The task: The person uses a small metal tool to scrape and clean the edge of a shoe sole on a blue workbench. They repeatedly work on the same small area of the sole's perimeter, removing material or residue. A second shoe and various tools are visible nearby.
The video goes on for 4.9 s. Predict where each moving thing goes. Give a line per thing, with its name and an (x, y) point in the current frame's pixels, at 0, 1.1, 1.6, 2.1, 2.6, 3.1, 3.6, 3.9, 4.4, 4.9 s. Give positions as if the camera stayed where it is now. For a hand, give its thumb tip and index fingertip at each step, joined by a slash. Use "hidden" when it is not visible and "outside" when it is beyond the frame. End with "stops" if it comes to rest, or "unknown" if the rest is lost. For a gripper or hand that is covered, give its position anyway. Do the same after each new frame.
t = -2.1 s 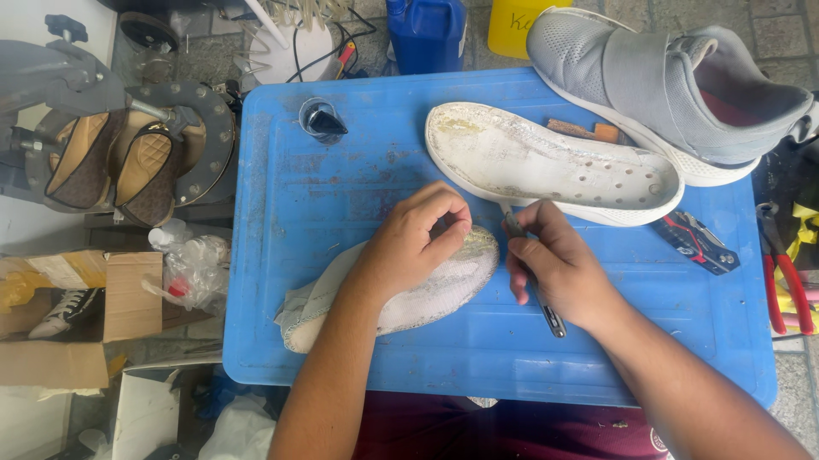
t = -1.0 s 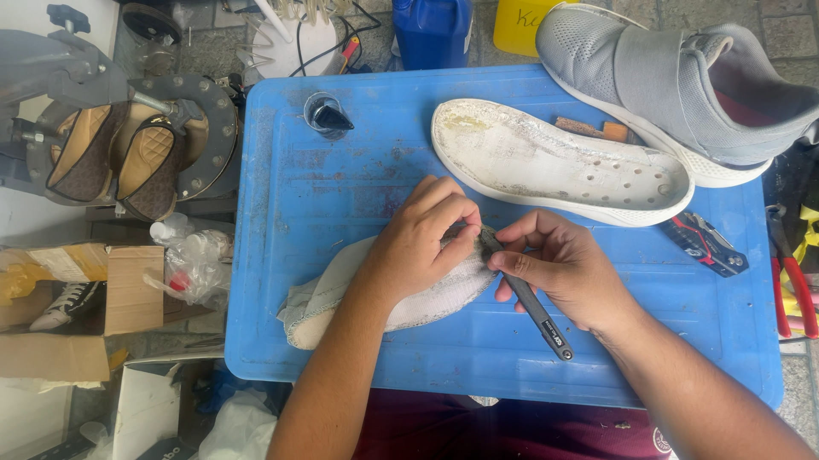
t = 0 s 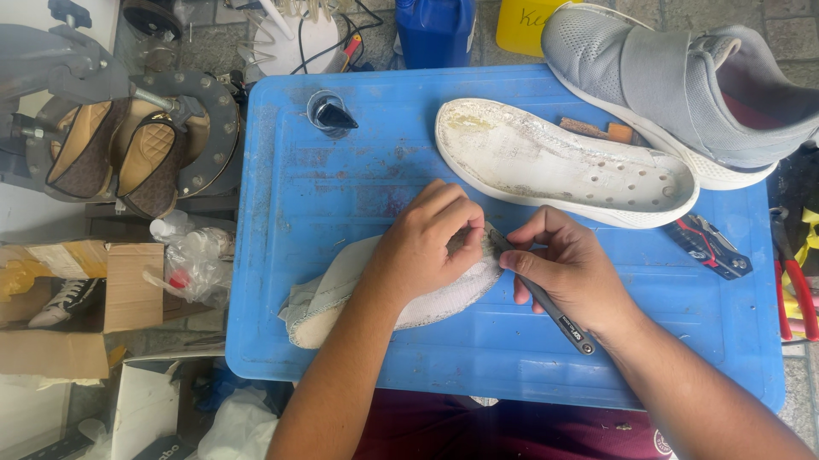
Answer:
slim metal utility knife: (541, 294) (547, 275) (541, 269) (540, 269) (560, 240) (535, 258) (530, 262) (531, 262) (538, 250) (532, 256)
left hand: (475, 235)/(471, 229) (471, 213)/(457, 218) (482, 241)/(480, 228) (492, 235)/(482, 232) (489, 264)/(478, 229) stops
right hand: (505, 258)/(513, 246) (525, 236)/(527, 218) (508, 247)/(508, 214) (509, 242)/(508, 216) (530, 239)/(523, 229) (496, 261)/(487, 231) (491, 260)/(481, 233) (491, 259)/(482, 232) (500, 242)/(492, 219) (493, 261)/(484, 231)

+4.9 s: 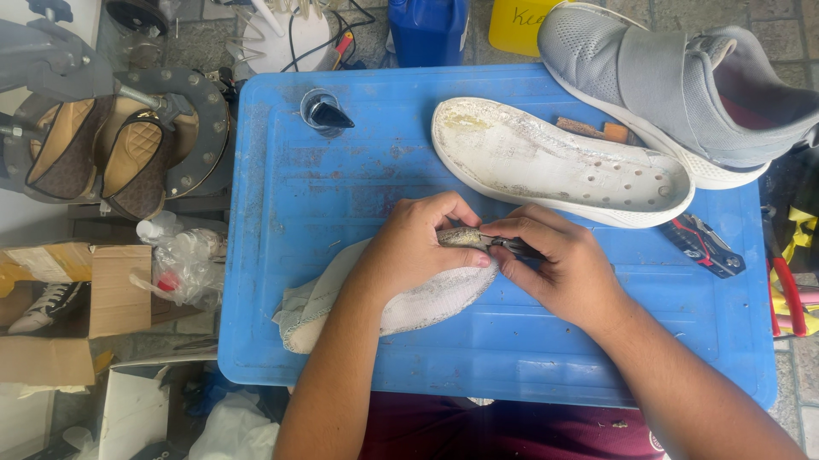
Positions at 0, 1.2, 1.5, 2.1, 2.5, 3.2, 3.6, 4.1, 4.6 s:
slim metal utility knife: (534, 254) (531, 261) (540, 252) (537, 260) (532, 262) (537, 261) (546, 247) (550, 238) (529, 274)
left hand: (485, 264)/(473, 226) (488, 264)/(474, 227) (489, 270)/(483, 231) (487, 267)/(482, 227) (487, 266)/(482, 224) (485, 265)/(482, 225) (487, 266)/(486, 226) (487, 234)/(482, 220) (473, 227)/(490, 211)
right hand: (494, 260)/(485, 230) (493, 255)/(485, 231) (501, 257)/(492, 231) (496, 261)/(489, 235) (494, 260)/(490, 232) (496, 254)/(488, 232) (506, 244)/(497, 221) (522, 233)/(519, 222) (506, 239)/(500, 225)

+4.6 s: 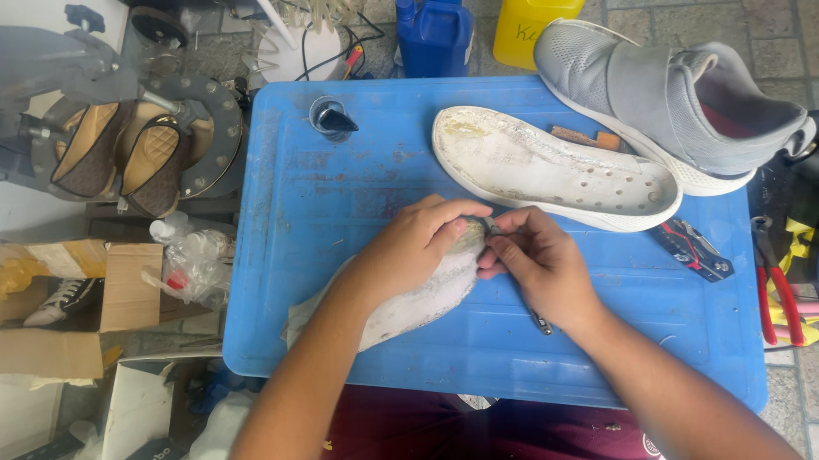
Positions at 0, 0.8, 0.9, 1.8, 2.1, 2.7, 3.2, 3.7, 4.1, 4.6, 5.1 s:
slim metal utility knife: (520, 277) (507, 261) (507, 261) (507, 261) (531, 247) (537, 250) stops
left hand: (466, 229)/(483, 214) (470, 261)/(472, 209) (470, 262)/(472, 210) (468, 249)/(474, 216) (469, 255)/(477, 218) (472, 271)/(486, 230) (473, 272)/(487, 229) (474, 272)/(488, 231) (475, 269)/(488, 230) (475, 270)/(488, 229) (477, 263)/(489, 230)
right hand: (498, 242)/(493, 229) (479, 249)/(483, 237) (480, 249)/(484, 237) (479, 251)/(483, 241) (495, 250)/(487, 234) (502, 250)/(498, 237) (501, 255)/(495, 240) stops

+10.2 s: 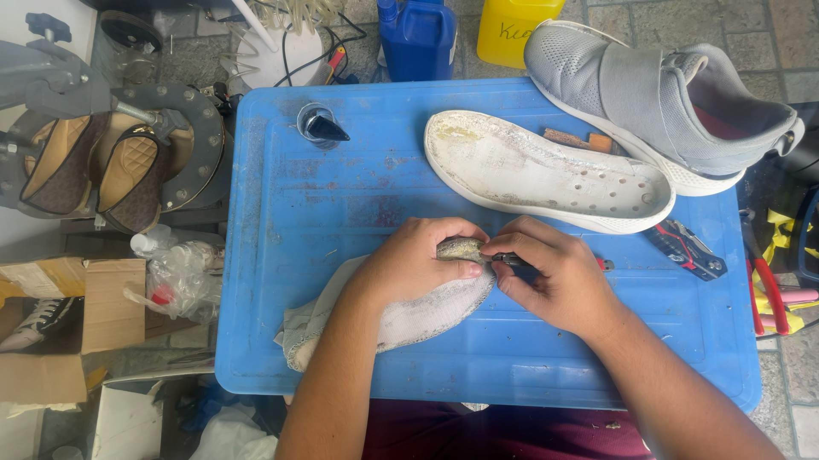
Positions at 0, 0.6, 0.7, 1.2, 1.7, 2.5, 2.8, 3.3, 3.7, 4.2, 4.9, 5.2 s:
right hand: (496, 274)/(489, 253) (490, 273)/(484, 250) (489, 272)/(484, 249) (492, 264)/(487, 245) (504, 258)/(496, 240) (493, 271)/(486, 250) (491, 274)/(484, 249) (488, 267)/(485, 247) (504, 249)/(504, 233) (495, 271)/(489, 248) stops

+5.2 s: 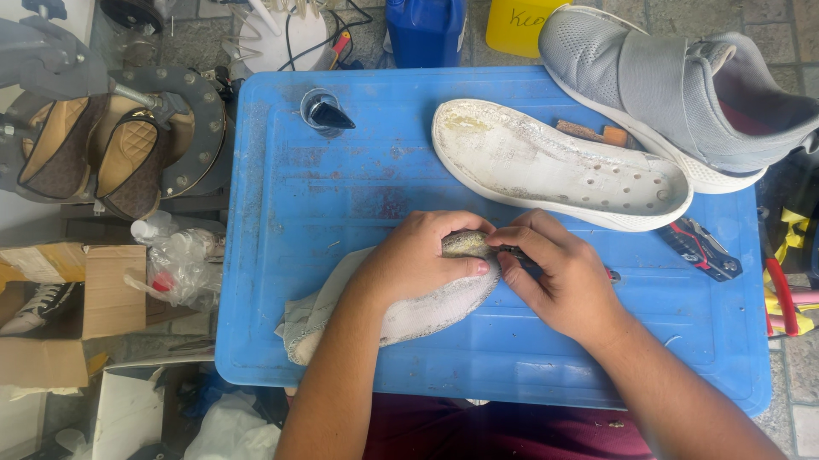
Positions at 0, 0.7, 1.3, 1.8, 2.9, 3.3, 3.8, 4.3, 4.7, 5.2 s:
left hand: (486, 271)/(491, 236) (488, 264)/(487, 237) (488, 265)/(488, 240) (488, 264)/(488, 239) (485, 262)/(487, 239) (486, 259)/(490, 240) (484, 265)/(493, 235) (489, 267)/(476, 247) stops
right hand: (501, 262)/(492, 240) (503, 269)/(503, 249) (501, 263)/(502, 246) (503, 260)/(505, 243) (500, 264)/(501, 247) (500, 267)/(501, 250) (507, 259)/(508, 244) (520, 261)/(515, 241) (506, 271)/(500, 254) (511, 268)/(499, 252)

